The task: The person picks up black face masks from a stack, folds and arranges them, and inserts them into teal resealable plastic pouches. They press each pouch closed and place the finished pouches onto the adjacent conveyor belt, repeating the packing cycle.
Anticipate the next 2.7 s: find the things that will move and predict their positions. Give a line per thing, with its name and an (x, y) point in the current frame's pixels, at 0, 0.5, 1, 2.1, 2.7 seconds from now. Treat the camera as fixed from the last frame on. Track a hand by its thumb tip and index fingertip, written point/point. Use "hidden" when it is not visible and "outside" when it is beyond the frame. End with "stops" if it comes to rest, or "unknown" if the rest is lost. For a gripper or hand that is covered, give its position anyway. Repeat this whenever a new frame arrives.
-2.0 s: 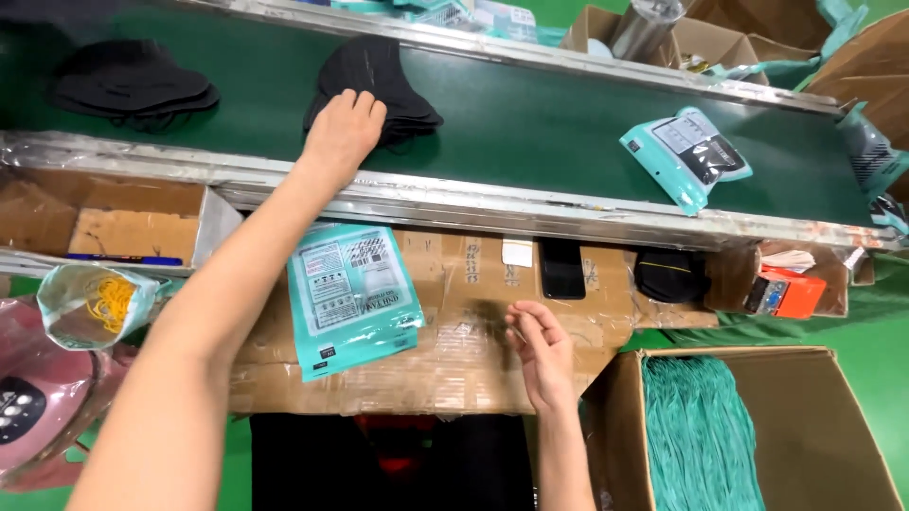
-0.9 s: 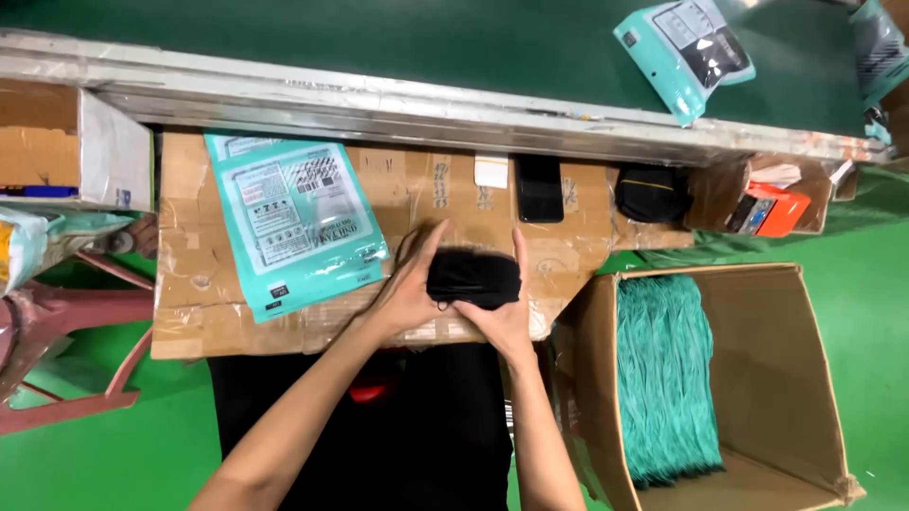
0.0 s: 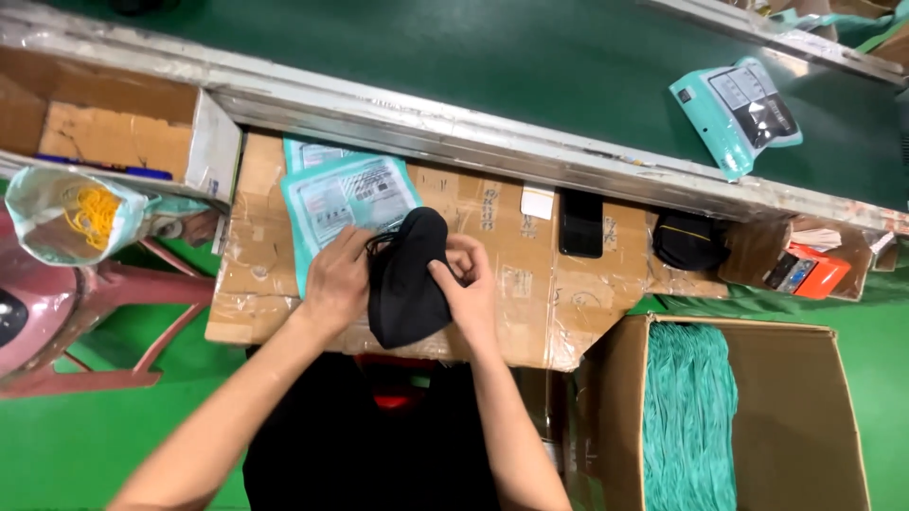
stack of black face masks: (409, 280) (438, 286) (457, 260) (461, 331) (452, 346)
teal resealable pouch: (348, 213) (404, 212) (399, 214) (468, 313) (455, 323)
left hand: (378, 260)/(378, 248) (429, 293)/(432, 279) (430, 274)/(423, 258) (433, 300)/(430, 279) (444, 314)/(441, 298)
right hand: (434, 263)/(440, 242) (452, 276)/(467, 261) (490, 281)/(498, 262) (539, 297)/(545, 278) (511, 304)/(511, 302)

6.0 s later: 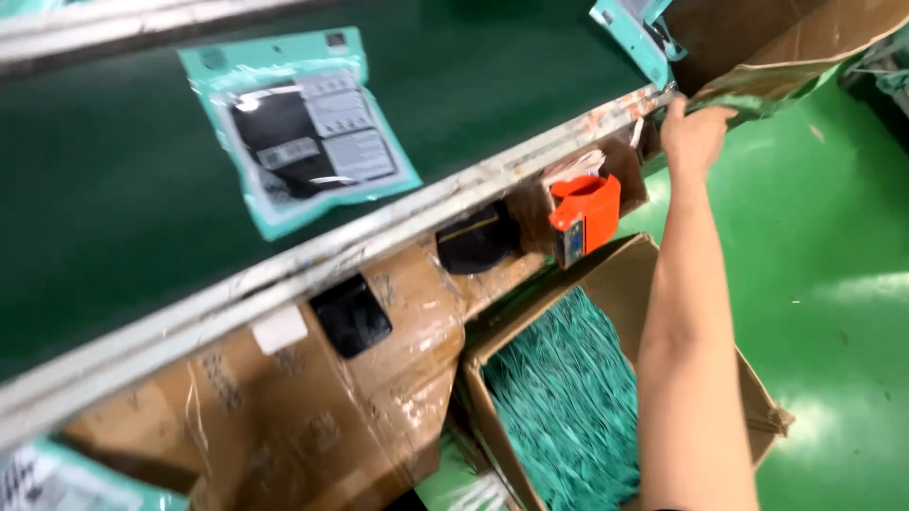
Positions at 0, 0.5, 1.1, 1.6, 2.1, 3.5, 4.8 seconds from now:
large rounded cardboard bin: (781, 43) outside (687, 48) (136, 489) stops
right hand: (684, 100)/(738, 110) (703, 52)/(751, 37) (555, 307)/(545, 294) (379, 499)/(340, 487) outside outside/(260, 434) outside

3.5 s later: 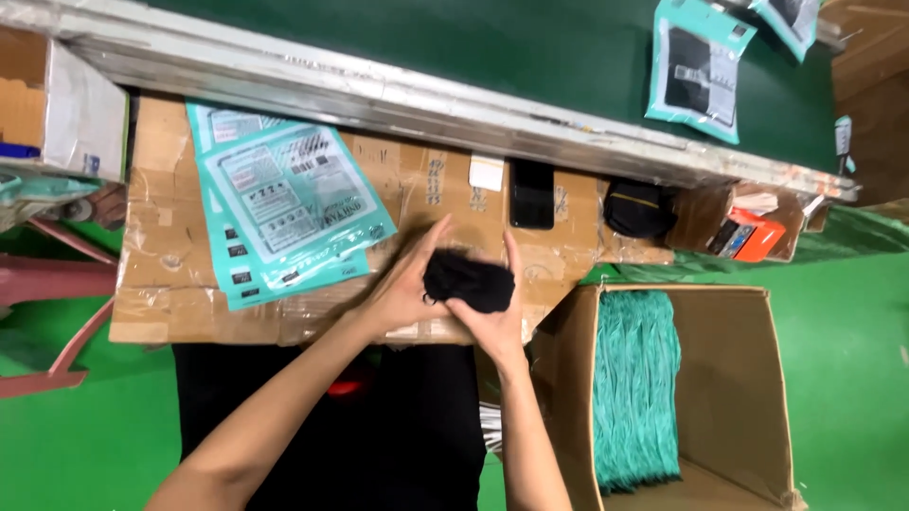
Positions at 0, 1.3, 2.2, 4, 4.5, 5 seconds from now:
stack of black face masks: (469, 281) (392, 255) (432, 184) hidden hidden hidden
teal resealable pouch: (295, 199) (353, 190) (408, 181) hidden (472, 346) (409, 289)
left hand: (458, 304)/(443, 212) (365, 263)/(365, 252) (445, 326)/(453, 311) unknown
right hand: (449, 300)/(504, 237) (408, 243)/(423, 234) (447, 263)/(447, 245) (455, 358)/(457, 355) (477, 360)/(474, 349) (508, 337)/(515, 334)

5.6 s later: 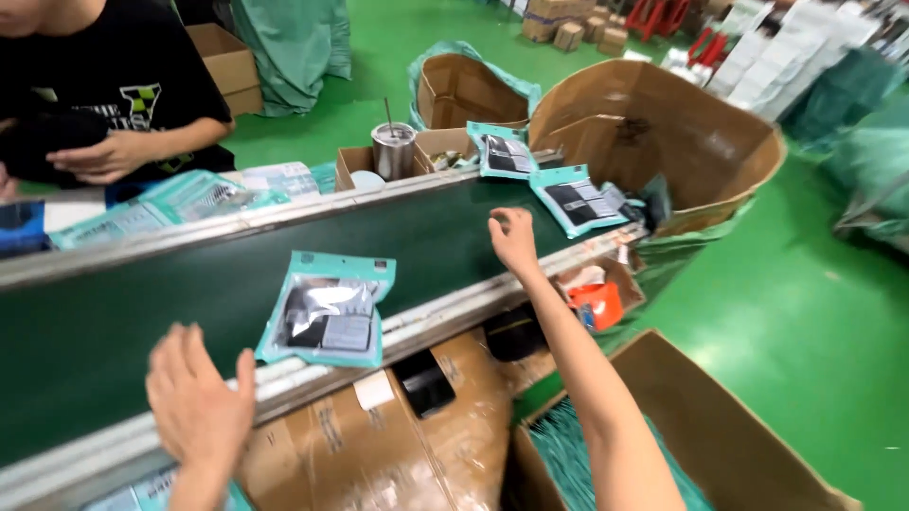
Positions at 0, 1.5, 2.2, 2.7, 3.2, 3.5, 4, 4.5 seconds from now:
stack of black face masks: hidden (59, 368) (59, 368) (98, 358) (413, 433) (389, 499) (384, 510) (398, 474)
filled teal mask pouch: (503, 150) (490, 144) (522, 202) stops
filled teal mask pouch: (327, 308) (327, 308) (418, 239) (426, 235) stops
left hand: (247, 360)/(202, 327) (235, 354)/(215, 323) (113, 413)/(104, 387) (97, 394)/(63, 363) (343, 476)/(351, 437) outside/(315, 491) outside/(302, 497) outside/(313, 504)
right hand: (494, 221)/(497, 211) (498, 173)/(499, 170) (428, 297)/(425, 262) (418, 493)/(391, 452) (415, 464)/(425, 391) outside/(396, 440) outside/(387, 444) (418, 487)/(423, 462)

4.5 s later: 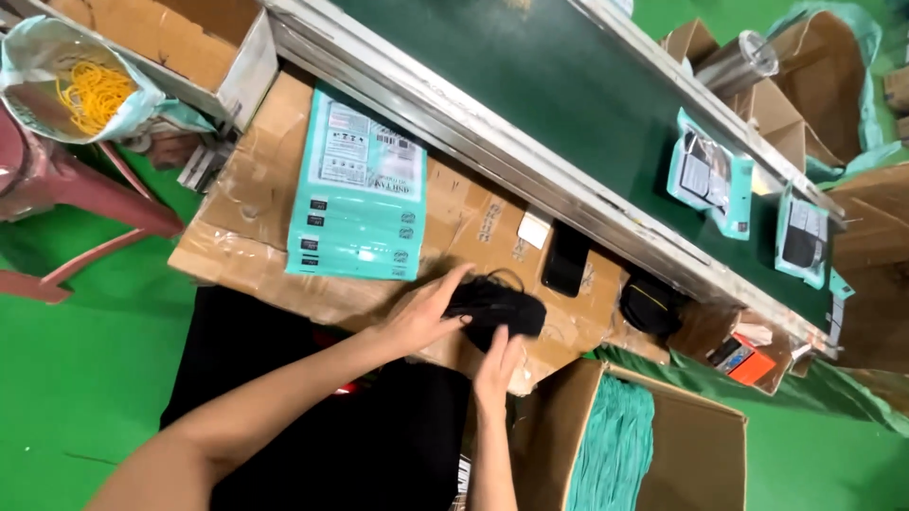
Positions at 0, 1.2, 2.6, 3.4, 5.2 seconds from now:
stack of black face masks: (497, 309) (437, 287) hidden (414, 337) hidden
teal resealable pouch: (364, 159) (405, 178) (535, 331) (506, 346) (511, 331)
left hand: (466, 318)/(468, 263) (416, 255)/(419, 248) (457, 318)/(474, 299) (407, 288)/(414, 273) (344, 244)/(350, 235)
right hand: (496, 331)/(509, 322) (453, 269)/(472, 268) (489, 323)/(506, 310) (492, 316)/(492, 318) (453, 364)/(461, 323)

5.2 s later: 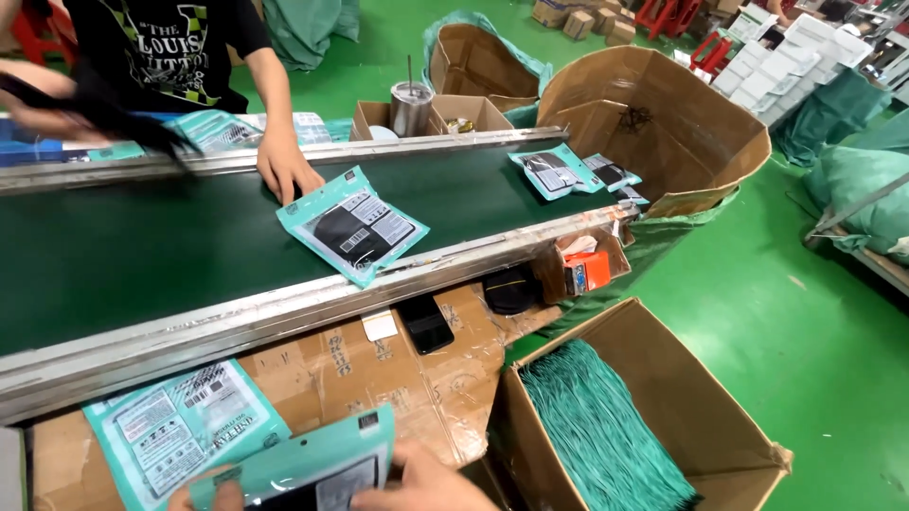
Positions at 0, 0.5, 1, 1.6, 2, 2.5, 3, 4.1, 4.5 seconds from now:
teal resealable pouch: (298, 471) (546, 161) stops
stack of black face masks: hidden hidden hidden hidden (69, 269) (69, 269) (69, 269) (400, 417) (370, 414)
left hand: (229, 480)/(228, 468) (265, 480)/(247, 456) (382, 482)/(378, 446) (428, 467)/(435, 443) (432, 471)/(435, 442) (349, 436)/(355, 416) outside (410, 463)/(366, 378) (384, 444)/(358, 397)
right hand: (365, 490)/(347, 451) (400, 335)/(395, 320) (358, 404)/(350, 399) (378, 402)/(367, 386) (384, 399)/(372, 383) (395, 385)/(376, 374) (389, 390)/(369, 379) (411, 433)/(431, 356) (397, 442)/(422, 351)

